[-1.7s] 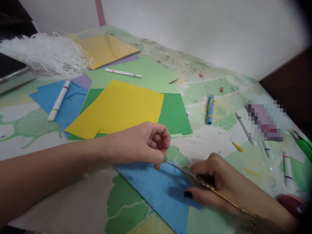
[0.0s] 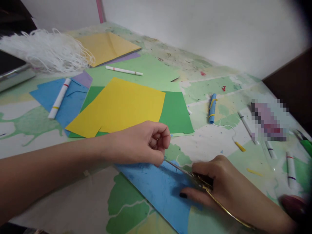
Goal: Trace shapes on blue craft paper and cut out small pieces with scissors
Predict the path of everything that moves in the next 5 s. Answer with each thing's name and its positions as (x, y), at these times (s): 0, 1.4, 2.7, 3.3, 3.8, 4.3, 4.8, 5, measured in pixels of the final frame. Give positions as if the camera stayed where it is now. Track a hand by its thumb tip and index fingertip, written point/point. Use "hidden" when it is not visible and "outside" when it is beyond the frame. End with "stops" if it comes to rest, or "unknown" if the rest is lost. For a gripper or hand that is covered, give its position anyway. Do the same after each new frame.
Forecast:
gold-handled scissors: (198, 179) (201, 162) (197, 171) (194, 169) stops
small blue paper cutout: (165, 158) (181, 160) (177, 138) (175, 136) (175, 137) stops
left hand: (162, 160)/(165, 150) (180, 160)/(174, 150) (175, 137)/(167, 132) (175, 134)/(166, 130) (173, 136)/(165, 131) stops
right hand: (182, 191)/(205, 192) (184, 166)/(184, 170) (177, 171)/(197, 182) (177, 163)/(194, 178) (178, 163)/(198, 178) (177, 171)/(199, 181) (176, 169)/(198, 179) (177, 168)/(198, 180)

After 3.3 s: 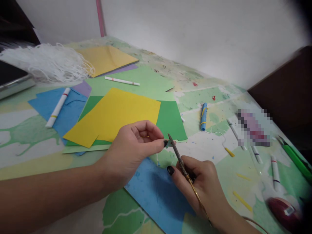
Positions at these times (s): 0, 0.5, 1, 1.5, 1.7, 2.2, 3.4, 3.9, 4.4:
gold-handled scissors: (186, 174) (187, 173) (188, 174) (188, 174) (188, 174) (188, 175) (187, 171) (196, 145) (227, 173)
small blue paper cutout: (169, 144) (168, 145) (167, 146) (167, 147) (167, 147) (166, 148) (171, 143) (165, 136) (164, 145)
left hand: (168, 142)/(161, 139) (167, 144)/(160, 140) (167, 144)/(160, 139) (166, 145)/(158, 140) (167, 145)/(159, 140) (165, 146)/(159, 140) (171, 140)/(163, 136) (164, 134)/(158, 127) (158, 143)/(161, 136)
right hand: (171, 170)/(187, 184) (171, 169)/(190, 183) (171, 177)/(191, 186) (170, 175)/(190, 184) (171, 175)/(190, 185) (172, 174)/(194, 186) (172, 171)/(189, 185) (197, 155)/(196, 152) (175, 145)/(171, 141)

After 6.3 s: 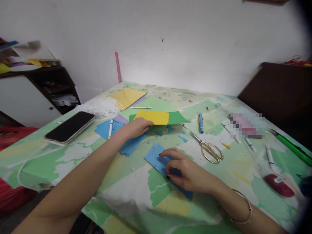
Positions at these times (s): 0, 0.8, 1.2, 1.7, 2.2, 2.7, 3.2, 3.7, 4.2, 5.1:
small blue paper cutout: hidden hidden (163, 135) (177, 139) (178, 141) stops
right hand: (172, 176)/(170, 179) (176, 162)/(176, 163) (179, 145)/(180, 143) (182, 144)/(181, 141) (182, 143)/(185, 138) (181, 142)/(181, 142) (180, 143)/(180, 141) (181, 144)/(181, 142) (182, 145)/(181, 143) (181, 144)/(181, 139)

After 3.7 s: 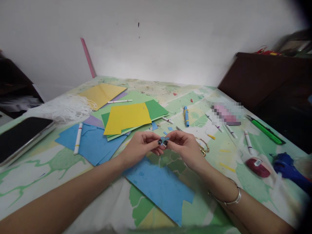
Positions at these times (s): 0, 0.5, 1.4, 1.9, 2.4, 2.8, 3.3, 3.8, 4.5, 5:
gold-handled scissors: (201, 145) (201, 145) (201, 145) (201, 145) (201, 145) (201, 145) (189, 140) (176, 138) (168, 149) (162, 155)
small blue paper cutout: (164, 140) (164, 141) (164, 140) (161, 137) (157, 134) (157, 133) (154, 131) (155, 132) (157, 134) (157, 133)
small blue paper cutout: (162, 140) (163, 141) (163, 140) (160, 137) (157, 134) (157, 133) (154, 131) (154, 132) (156, 133) (157, 133)
left hand: (164, 142)/(166, 143) (163, 144)/(164, 145) (165, 141)/(164, 145) (163, 138)/(159, 140) (160, 136)/(157, 138) (158, 134)/(155, 138) (154, 131)/(154, 135) (155, 132)/(155, 134) (156, 133)/(159, 136) (159, 133)/(159, 139)
right hand: (165, 143)/(165, 140) (166, 144)/(165, 142) (164, 143)/(165, 137) (164, 141)/(164, 136) (168, 148)/(165, 142) (180, 138)/(179, 139) (196, 146)/(193, 140) (174, 145)/(177, 142) (164, 153)/(178, 158) (163, 154)/(172, 162)

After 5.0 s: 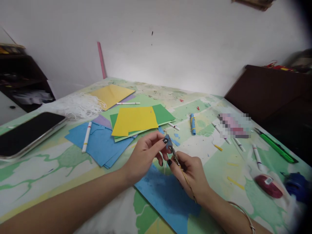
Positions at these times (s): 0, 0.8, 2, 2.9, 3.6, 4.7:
small blue paper cutout: (168, 140) (170, 143) (167, 146) (165, 145) (163, 145) (161, 141)
small blue paper cutout: (167, 140) (169, 143) (167, 144) (165, 144) (163, 144) (161, 141)
left hand: (169, 140)/(169, 146) (173, 143)/(172, 151) (167, 146)/(168, 150) (166, 144)/(167, 148) (165, 144)/(165, 147) (162, 143)/(165, 145)
right hand: (170, 162)/(180, 171) (171, 159)/(171, 168) (174, 161)/(181, 171) (176, 160)/(187, 171) (177, 162)/(191, 171) (177, 163)/(191, 170)

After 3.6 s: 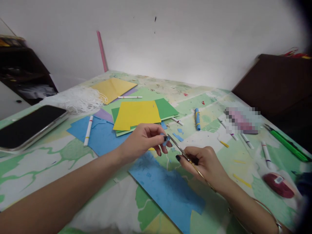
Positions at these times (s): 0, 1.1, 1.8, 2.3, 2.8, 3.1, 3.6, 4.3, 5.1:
left hand: (168, 139)/(168, 142) (165, 138)/(169, 141) (166, 138)/(168, 141) (165, 139)/(166, 143) (165, 141)/(165, 144) (164, 143)/(165, 146) (164, 143)/(164, 147) (164, 137)/(165, 139) (171, 139)/(171, 148)

